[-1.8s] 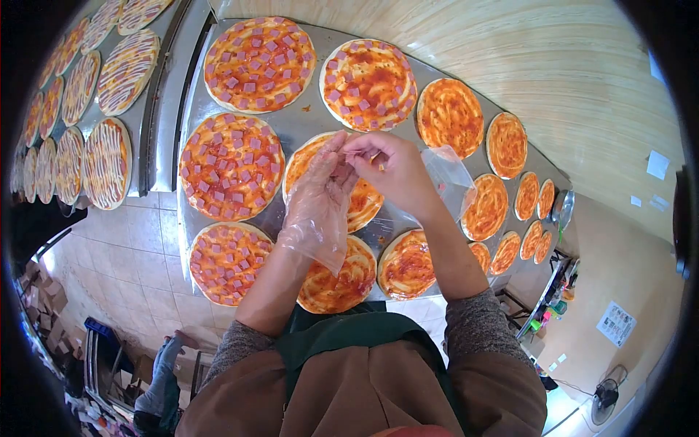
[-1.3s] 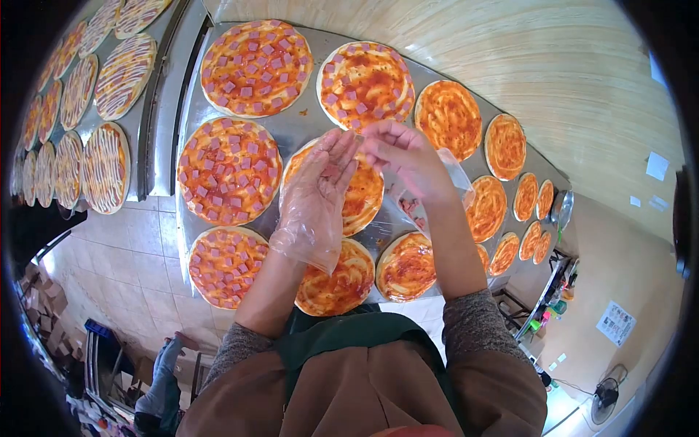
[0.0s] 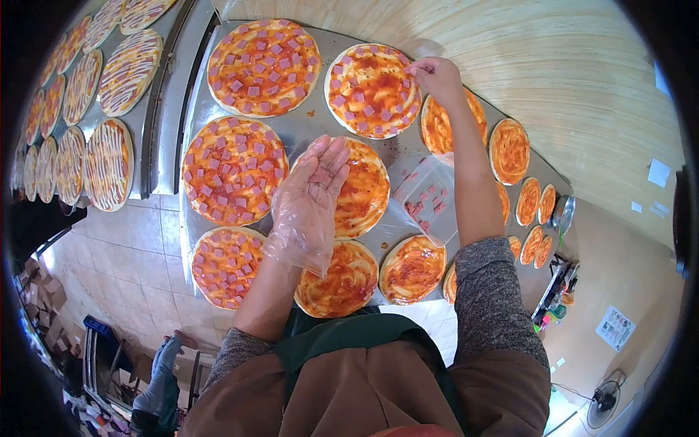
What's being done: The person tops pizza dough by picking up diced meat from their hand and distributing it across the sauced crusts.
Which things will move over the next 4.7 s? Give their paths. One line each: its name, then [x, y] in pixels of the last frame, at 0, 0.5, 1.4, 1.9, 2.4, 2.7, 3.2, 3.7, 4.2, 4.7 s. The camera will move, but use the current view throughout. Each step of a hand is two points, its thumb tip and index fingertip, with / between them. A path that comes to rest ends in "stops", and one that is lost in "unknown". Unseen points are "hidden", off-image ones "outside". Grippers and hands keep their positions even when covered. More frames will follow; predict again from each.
handful of diced pink meat: [322, 176] [318, 178] [312, 178] [311, 175] [316, 169] [319, 173] [313, 168] [308, 172] [318, 170] [326, 176]
left hand: [310, 156]/[326, 140] [306, 157]/[321, 141] [301, 159]/[316, 142] [299, 157]/[319, 138] [296, 156]/[319, 136] [305, 156]/[327, 140] [297, 154]/[318, 137] [292, 159]/[312, 141] [299, 156]/[325, 140] [311, 156]/[334, 141]
right hand: [411, 68]/[409, 67] [405, 62]/[403, 59] [390, 51]/[392, 48] [376, 63]/[382, 59] [316, 175]/[315, 159] [330, 167]/[328, 158] [370, 70]/[372, 67] [371, 67]/[373, 64] [367, 89]/[374, 90] [339, 179]/[343, 168]

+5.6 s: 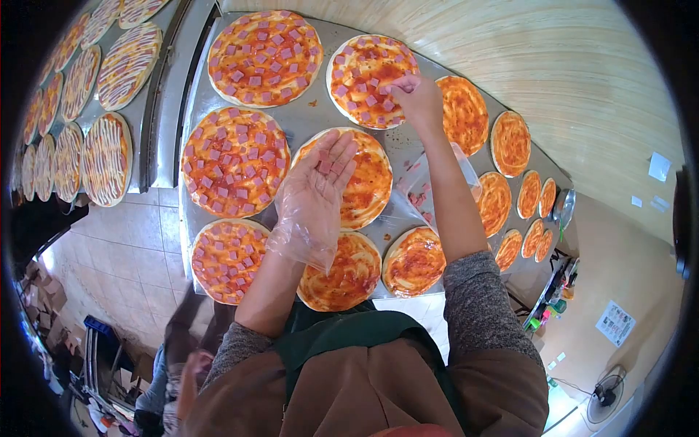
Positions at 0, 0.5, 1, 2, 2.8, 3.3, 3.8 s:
handful of diced pink meat: [324, 167] [326, 167] [331, 163] [377, 68] [389, 63] [374, 78] [374, 78]
left hand: [314, 150]/[336, 135] [316, 150]/[337, 136] [308, 145]/[339, 132] [295, 148]/[326, 133] [292, 140]/[334, 127] [290, 141]/[338, 131] [286, 147]/[329, 135]
right hand: [388, 90]/[391, 89] [399, 87]/[401, 82] [352, 131]/[357, 124] [372, 68]/[377, 66] [382, 62]/[387, 60] [353, 123]/[352, 117] [399, 70]/[404, 70]

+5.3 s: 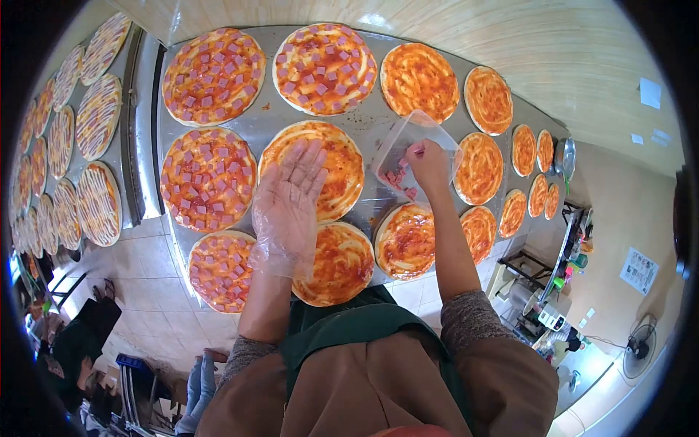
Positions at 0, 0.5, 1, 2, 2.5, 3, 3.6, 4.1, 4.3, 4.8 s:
clear plastic container: [415, 160] [415, 160] [415, 160] [415, 160] [415, 160] [415, 160] [415, 160] [445, 233] [394, 305] [294, 323]
pile of diced pink meat: [399, 178] [399, 178] [399, 178] [399, 178] [399, 178] [399, 178] [399, 178] [421, 254] [375, 313] [288, 329]
left hand: [273, 163]/[302, 144] [239, 170]/[268, 146] [234, 173]/[264, 149] [244, 164]/[275, 142] [244, 161]/[274, 139] [235, 168]/[263, 145] [233, 224]/[262, 191] [343, 329]/[352, 283] [357, 369]/[360, 319] [286, 380]/[285, 358]
right hand: [409, 152]/[413, 155] [415, 132]/[421, 127] [328, 58]/[335, 51] [421, 165]/[424, 165] [413, 133]/[421, 136] [339, 56]/[340, 56] [462, 170]/[471, 170] [492, 257]/[490, 249] [470, 328]/[477, 314] [312, 380]/[304, 383]

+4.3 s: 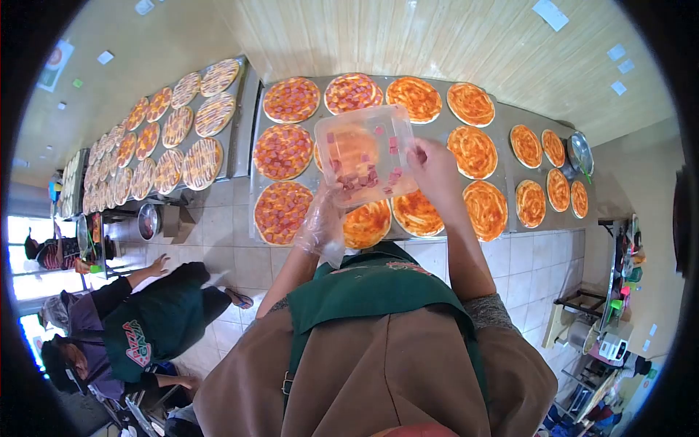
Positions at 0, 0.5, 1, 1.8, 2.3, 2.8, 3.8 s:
clear plastic container: [366, 155] [313, 183] [313, 185] [306, 185] [312, 185] [311, 187] [315, 201]
pile of diced pink meat: [363, 178] [312, 209] [305, 205] [297, 207] [303, 211] [300, 216] [302, 223]
left hand: [339, 182]/[349, 168] [296, 219]/[301, 206] [281, 218]/[275, 202] [287, 217]/[278, 193] [273, 220]/[299, 198] [275, 224]/[301, 200] [281, 228]/[301, 214]
right hand: [410, 153]/[412, 146] [310, 188]/[304, 175] [319, 213]/[320, 202] [297, 212]/[293, 201] [285, 189]/[277, 178] [290, 213]/[283, 210] [296, 251]/[299, 242]

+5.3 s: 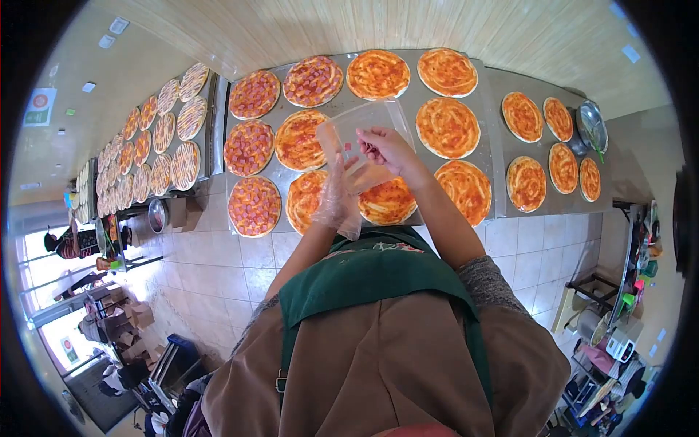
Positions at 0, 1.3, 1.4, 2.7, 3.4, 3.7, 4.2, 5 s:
clear plastic container: [366, 144] [384, 123] stops
pile of diced pink meat: hidden hidden hidden [252, 199] [258, 200] [261, 195] [266, 193] [281, 186]
left hand: [336, 157]/[344, 148] [362, 124]/[360, 138] [362, 128]/[350, 135] [243, 191]/[250, 186] [250, 190]/[258, 184] [254, 185]/[262, 179] [260, 182]/[269, 176] [277, 171]/[287, 167]
right hand: [360, 131]/[361, 143] [450, 136]/[450, 144] [451, 136]/[451, 143] [284, 155]/[287, 148] [306, 160]/[310, 158] [309, 161]/[313, 160] [303, 163]/[307, 162] [289, 174]/[294, 172]

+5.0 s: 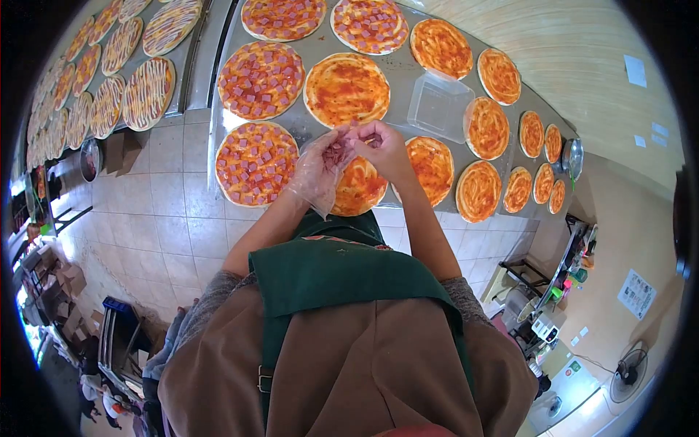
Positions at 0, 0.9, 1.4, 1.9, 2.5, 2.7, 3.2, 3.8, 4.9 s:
pile of diced pink meat: [333, 155] [301, 165] [301, 165] [302, 163] [301, 162] [300, 162] [301, 160] [296, 160] [288, 163]
left hand: [333, 132]/[345, 130] [298, 143]/[312, 139] [298, 143]/[311, 139] [300, 142]/[313, 139] [298, 140]/[312, 136] [297, 139]/[312, 135] [300, 139]/[313, 134] [295, 138]/[308, 134] [283, 142]/[295, 137]
right hand: [353, 142]/[358, 140] [371, 126]/[374, 125] [380, 111]/[378, 110] [379, 112]/[381, 112] [379, 112]/[383, 113] [380, 113]/[383, 114] [373, 112]/[376, 110] [376, 101]/[382, 103] [324, 108]/[334, 108]

